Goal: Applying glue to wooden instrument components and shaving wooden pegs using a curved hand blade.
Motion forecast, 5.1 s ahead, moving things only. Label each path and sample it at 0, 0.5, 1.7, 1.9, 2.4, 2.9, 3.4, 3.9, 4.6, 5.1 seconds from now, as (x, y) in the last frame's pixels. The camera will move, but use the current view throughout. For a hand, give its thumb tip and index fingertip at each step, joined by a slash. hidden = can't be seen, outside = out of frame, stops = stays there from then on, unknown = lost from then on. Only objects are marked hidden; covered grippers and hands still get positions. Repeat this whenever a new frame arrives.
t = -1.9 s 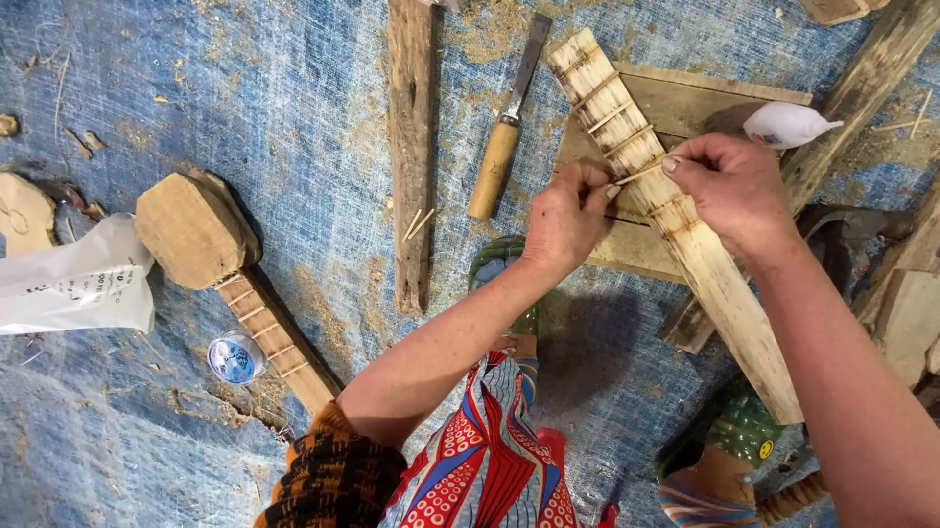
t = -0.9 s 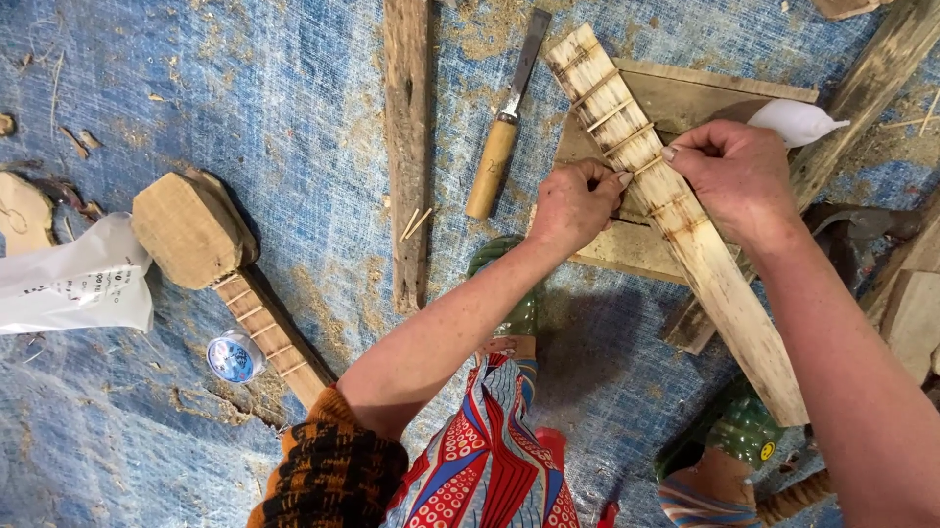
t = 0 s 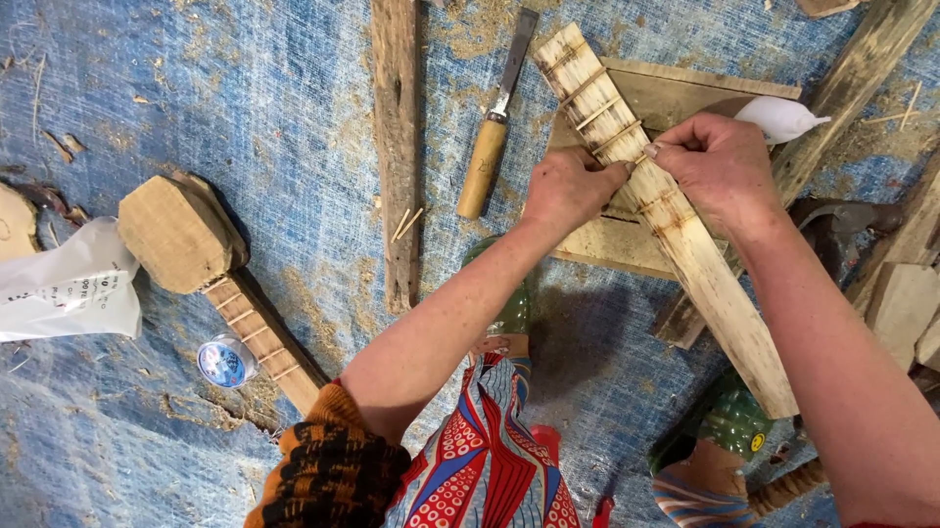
left hand: (619, 174)/(602, 198) (626, 174)/(603, 195) (625, 170)/(605, 191) (625, 171)/(604, 190) (635, 169)/(607, 174) (632, 176)/(604, 179) (604, 182)/(557, 139) (608, 150)/(590, 176) (640, 175)/(607, 172) (636, 171)/(606, 196)
right hand: (657, 156)/(659, 156) (670, 144)/(669, 151) (659, 161)/(662, 153) (660, 168)/(664, 148) (646, 158)/(662, 143) (644, 155)/(660, 143) (635, 154)/(644, 147) (619, 137)/(637, 124) (647, 154)/(666, 147) (642, 147)/(665, 137)

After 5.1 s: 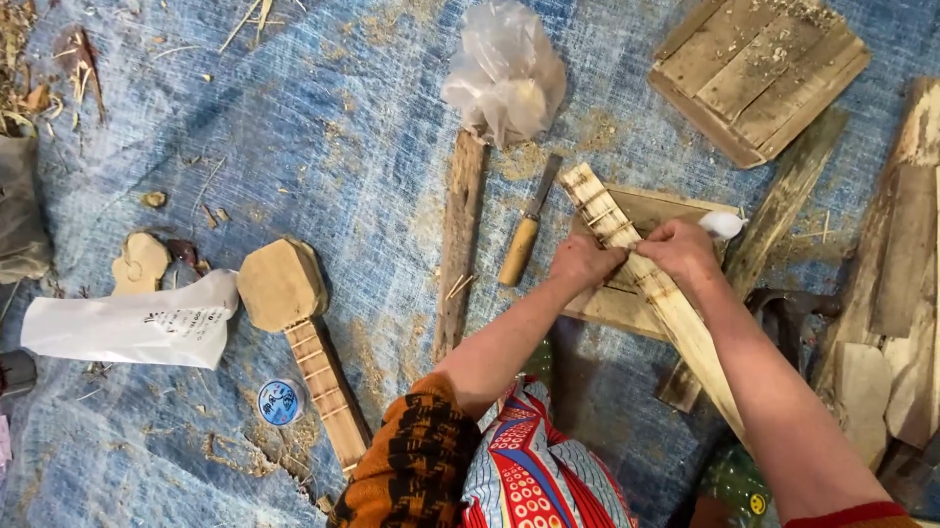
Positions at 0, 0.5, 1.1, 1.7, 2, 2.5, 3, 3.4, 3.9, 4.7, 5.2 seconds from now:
left hand: (626, 257)/(605, 278) (623, 259)/(604, 273) (625, 260)/(605, 274) (627, 259)/(608, 267) (630, 258)/(611, 263) (626, 258)/(615, 267) (605, 246)/(599, 247) (474, 233)/(480, 237) (449, 293)/(446, 286) (446, 297)/(444, 294) (443, 297)/(440, 296)
right hand: (632, 250)/(650, 246) (633, 249)/(650, 248) (634, 251)/(651, 248) (639, 255)/(653, 251) (639, 254)/(655, 250) (643, 254)/(652, 249) (663, 246)/(671, 253) (644, 277)/(643, 271) (574, 320)/(569, 310) (568, 334)/(564, 324) (570, 343)/(568, 333)

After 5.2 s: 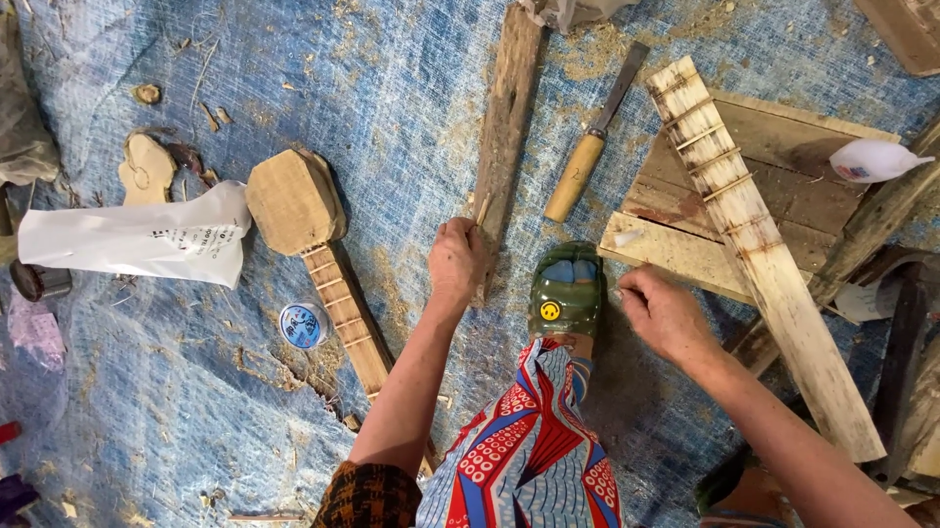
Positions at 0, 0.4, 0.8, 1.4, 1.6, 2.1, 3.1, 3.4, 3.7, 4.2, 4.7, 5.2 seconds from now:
thin wooden fret peg: (483, 213) (545, 241) (625, 278) (693, 262) (689, 268) (689, 269) (783, 233) (822, 218) (756, 229) (735, 229) (740, 227) (743, 226)
thin wooden fret peg: (557, 230) (557, 230) (557, 230) (557, 220) (535, 216) (483, 207) stops
left hand: (476, 231)/(473, 229) (491, 220)/(491, 218) (608, 284)/(612, 271) (537, 221)/(537, 218) (539, 225)/(537, 222) (474, 228)/(470, 225) (431, 185)/(419, 176) (652, 219)/(655, 201) (692, 257)/(694, 254) (703, 241)/(703, 237) (710, 241)/(709, 243) (711, 238)/(706, 238)
right hand: (623, 300)/(622, 287) (621, 289)/(616, 276) (643, 266)/(634, 259) (720, 241)/(711, 248) (713, 247)/(707, 250) (699, 265)/(703, 247) (803, 248)/(802, 235) (863, 241)/(859, 216) (800, 240)/(785, 225) (776, 231)/(756, 219) (768, 228)/(769, 217) (771, 228)/(770, 215)

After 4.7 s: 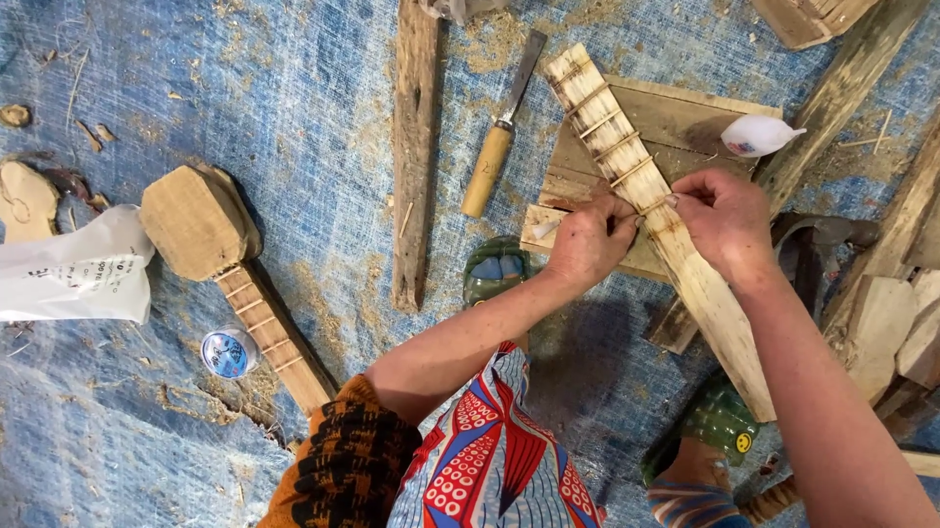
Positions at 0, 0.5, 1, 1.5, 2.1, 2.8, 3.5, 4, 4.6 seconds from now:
thin wooden fret peg: (654, 207) (656, 206) (660, 216) (658, 227) (667, 219) (654, 203) stops
left hand: (627, 225)/(627, 226) (628, 221)/(623, 222) (624, 218)/(636, 212) (638, 202)/(645, 189) (621, 274)/(607, 264) (629, 213)/(618, 219) (632, 209)/(620, 219) (640, 218)/(631, 217) (622, 227)/(629, 223)
right hand: (679, 205)/(679, 194) (681, 205)/(679, 192) (695, 217)/(688, 203) (690, 232)/(685, 220) (700, 224)/(697, 209) (679, 201)/(677, 197) (701, 204)/(698, 192) (727, 172)/(787, 113) (685, 197)/(690, 181)

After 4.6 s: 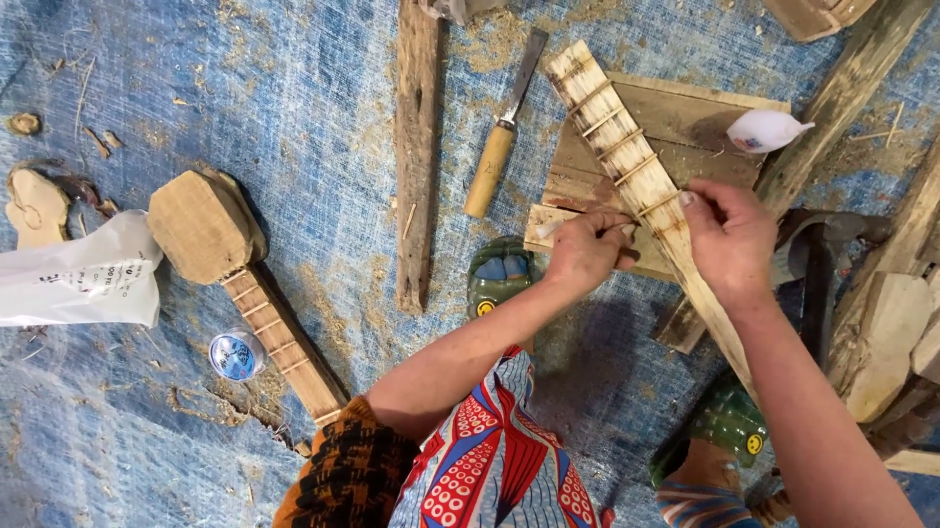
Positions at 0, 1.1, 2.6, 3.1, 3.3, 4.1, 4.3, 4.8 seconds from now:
thin wooden fret peg: (660, 204) (656, 205) (760, 180) (736, 261) (772, 340) outside outside hidden
curved hand blade: (903, 411) (903, 411) (903, 411) (929, 442) outside outside outside outside
left hand: (624, 233)/(631, 229) (631, 217)/(632, 225) (720, 189)/(737, 165) (723, 234)/(721, 196) (753, 298)/(729, 224) outside outside outside
right hand: (688, 203)/(692, 187) (677, 203)/(679, 190) outside unknown

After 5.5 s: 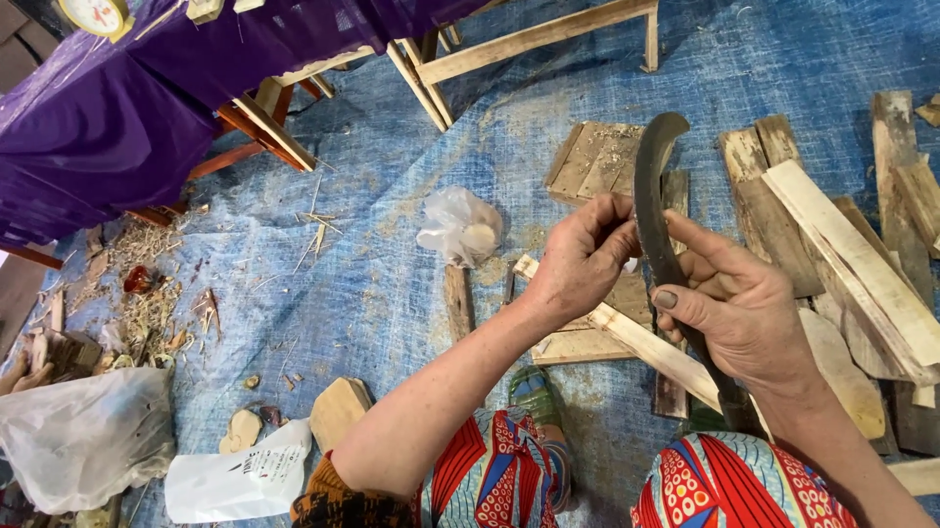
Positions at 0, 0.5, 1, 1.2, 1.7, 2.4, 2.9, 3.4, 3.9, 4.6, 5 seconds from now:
curved hand blade: (668, 276) (675, 278) (673, 279) (673, 278) (674, 275) (682, 275) (686, 272) (690, 270) (689, 273) (691, 275) (693, 281)
left hand: (642, 229)/(647, 226) (646, 237)/(650, 230) (646, 255)/(641, 250) (641, 255)/(635, 253) (647, 243)/(644, 238) (653, 261)/(651, 252) (660, 247)/(658, 236) (664, 244)/(662, 239) (662, 259)/(655, 255) (665, 246)/(663, 240) (668, 263)/(663, 256)
right hand: (663, 305)/(666, 217) (670, 306)/(670, 225) (672, 307)/(677, 250) (672, 304)/(676, 251) (673, 303)/(676, 235) (683, 302)/(692, 254) (686, 296)/(691, 240) (688, 298)/(695, 238) (689, 298)/(701, 254) (690, 297)/(696, 239) (693, 309)/(703, 256)

